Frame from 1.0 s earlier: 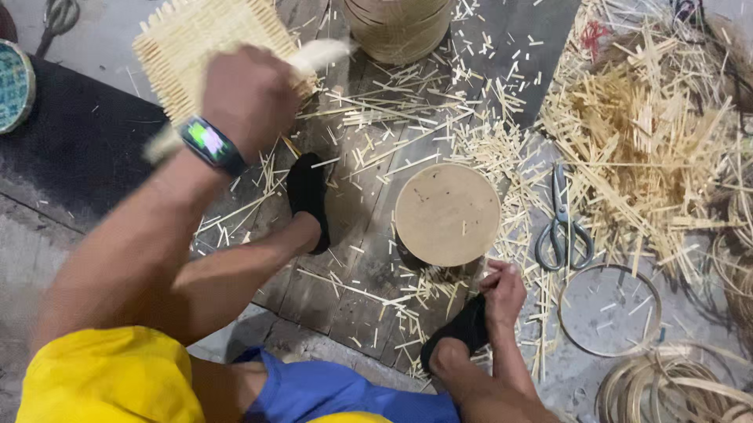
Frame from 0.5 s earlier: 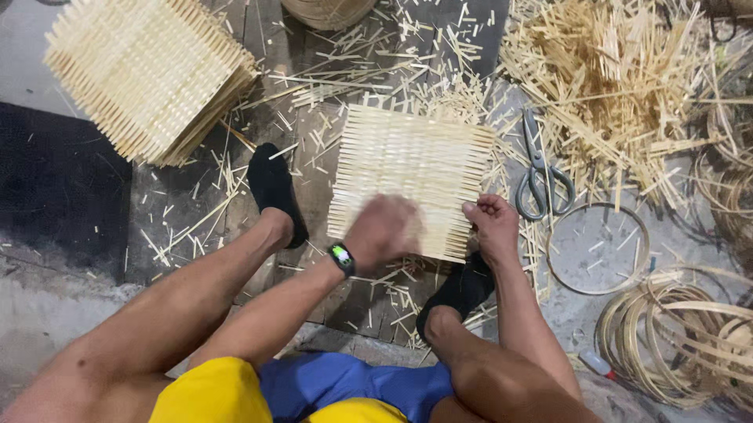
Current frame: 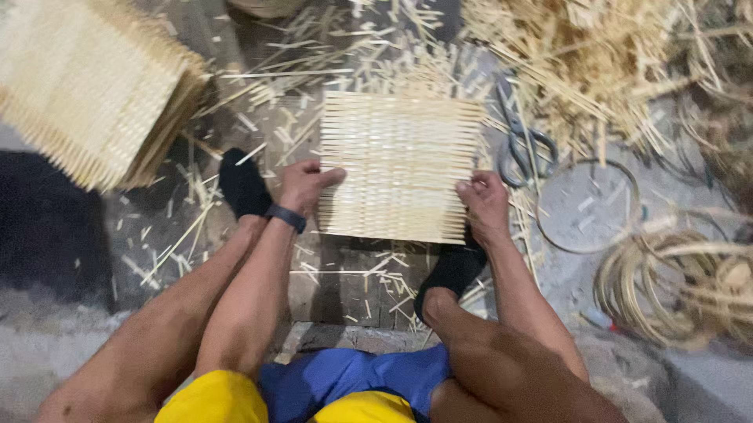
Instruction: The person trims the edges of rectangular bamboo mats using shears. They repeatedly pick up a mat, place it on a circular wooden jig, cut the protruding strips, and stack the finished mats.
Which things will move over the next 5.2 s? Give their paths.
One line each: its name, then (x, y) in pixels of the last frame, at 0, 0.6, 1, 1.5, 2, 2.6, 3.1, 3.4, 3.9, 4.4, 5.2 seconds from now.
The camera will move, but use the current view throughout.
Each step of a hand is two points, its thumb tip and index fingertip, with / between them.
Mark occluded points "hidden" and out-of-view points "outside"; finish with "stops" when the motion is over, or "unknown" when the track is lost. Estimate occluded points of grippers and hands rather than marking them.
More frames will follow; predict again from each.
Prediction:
thin bamboo hoop: (588, 206) (618, 203) (582, 190) (493, 273) (476, 296) (426, 191) (426, 192) (432, 179) (415, 160) (412, 152) (419, 153)
left hand: (339, 175)/(334, 170) (311, 142)/(272, 124) (444, 134)/(484, 149) (441, 209)/(450, 194) (391, 146)/(408, 210) (323, 134)/(336, 160) (346, 118)/(331, 155) (340, 119)/(332, 157) (349, 130)/(344, 133) (356, 142)/(345, 135) (363, 149)/(354, 140)
right hand: (458, 186)/(466, 175) (603, 227)/(605, 225) (581, 277)/(581, 254) (485, 246)/(498, 221) (416, 228)/(420, 214) (553, 144)/(510, 165) (529, 141)/(517, 189) (549, 139)/(539, 181) (478, 149)/(490, 142) (476, 156)/(485, 151) (475, 154)/(483, 147)

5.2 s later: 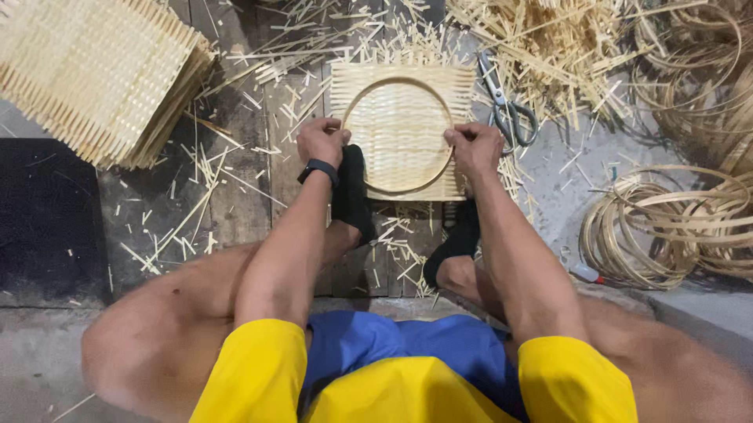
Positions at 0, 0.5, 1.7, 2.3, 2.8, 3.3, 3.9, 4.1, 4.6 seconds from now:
square woven bamboo mat: (400, 132) (400, 132) (404, 121) (392, 134) (391, 130) (398, 145) (419, 119) (408, 131) (397, 135)
round wooden jig: hidden hidden hidden hidden hidden hidden (421, 120) (409, 132) (396, 128)
large gray metal shears: (504, 106) (504, 106) (504, 106) (504, 106) (504, 106) (504, 106) (504, 106) (522, 105) (503, 142)
left hand: (345, 133)/(337, 126) (343, 136)/(335, 130) (393, 64)/(393, 73) (393, 73)/(381, 79) (348, 100)/(342, 101) (362, 101)/(343, 75) (405, 159)/(423, 151) (399, 160)/(370, 129) (424, 141)/(376, 91)
right hand: (449, 133)/(455, 128) (451, 130)/(458, 125) (386, 144)/(384, 124) (416, 76)/(423, 111) (365, 66)/(396, 93) (468, 31)/(471, 46) (520, 160)/(524, 158) (501, 152)/(514, 140) (485, 188)/(493, 192)

